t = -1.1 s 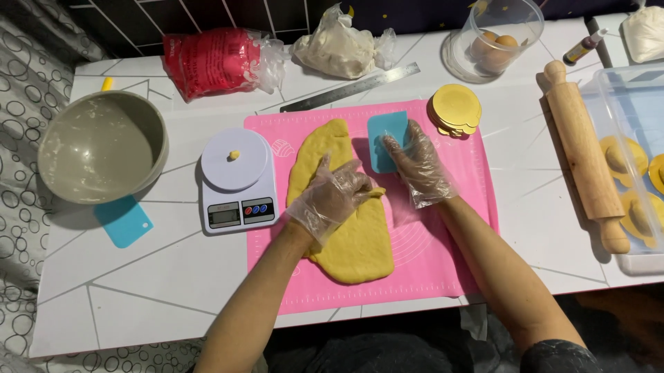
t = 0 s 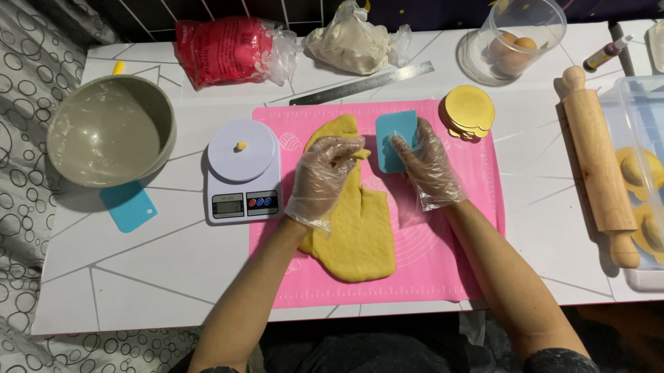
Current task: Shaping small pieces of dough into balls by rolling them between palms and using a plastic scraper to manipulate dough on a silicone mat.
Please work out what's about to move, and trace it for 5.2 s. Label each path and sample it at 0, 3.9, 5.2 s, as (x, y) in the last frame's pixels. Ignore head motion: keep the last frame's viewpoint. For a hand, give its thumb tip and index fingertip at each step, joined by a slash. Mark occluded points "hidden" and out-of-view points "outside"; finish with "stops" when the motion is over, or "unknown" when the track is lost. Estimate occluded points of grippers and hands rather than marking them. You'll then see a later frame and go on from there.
blue plastic dough scraper: (396, 140) (389, 192) (402, 128)
small yellow dough strip: (359, 154) (239, 149) (239, 149)
left hand: (362, 161)/(365, 146) (324, 153)/(338, 132) (357, 180)/(363, 157)
right hand: (381, 138)/(391, 126) (410, 197)/(396, 177) (387, 133)/(409, 102)

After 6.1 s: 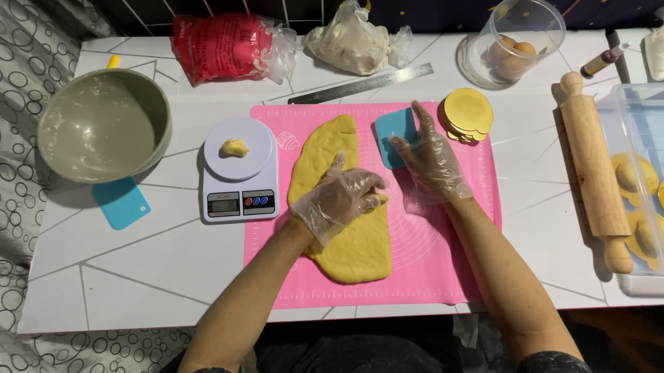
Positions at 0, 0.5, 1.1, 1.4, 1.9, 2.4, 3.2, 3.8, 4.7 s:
blue plastic dough scraper: (396, 137) (396, 137) (396, 137) (396, 137) (396, 137) (396, 137) (398, 135) (407, 142) (386, 196)
small yellow dough strip: (378, 198) (361, 154) (301, 128) (235, 125) (234, 138) (233, 143) (231, 151) stops
left hand: (381, 206)/(380, 191) (369, 156)/(372, 141) (290, 119)/(297, 107) (262, 126)/(238, 104) (249, 131)/(242, 122) (241, 111)/(230, 119) (360, 183)/(358, 146) (360, 178)/(361, 146) (336, 170)/(357, 144)
right hand: (395, 145)/(415, 103) (396, 144)/(415, 103) (396, 144)/(415, 103) (396, 143)/(415, 103) (394, 145)/(414, 104) (393, 144)/(412, 103) (394, 144)/(415, 104) (412, 141)/(410, 119) (382, 202)/(382, 197)

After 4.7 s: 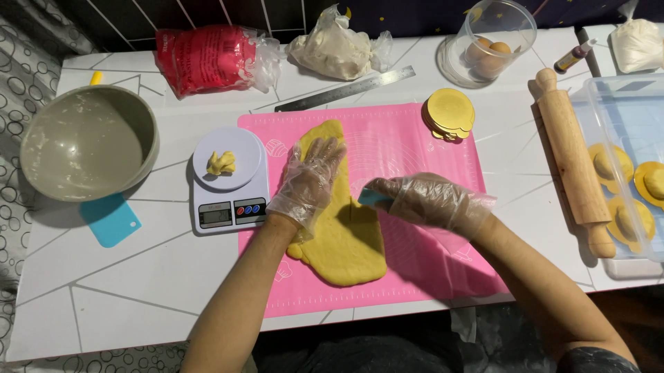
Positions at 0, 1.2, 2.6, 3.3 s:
blue plastic dough scraper: (373, 197) (388, 205) (389, 144) (396, 143)
small yellow dough strip: hidden (365, 203) (370, 205) (358, 178)
left hand: (324, 174)/(343, 147) (330, 178)/(344, 151) (367, 215)/(371, 187) (366, 187)/(367, 170)
right hand: (370, 202)/(370, 197) (410, 210)/(409, 207) (379, 140)/(388, 118) (385, 138)/(396, 111)

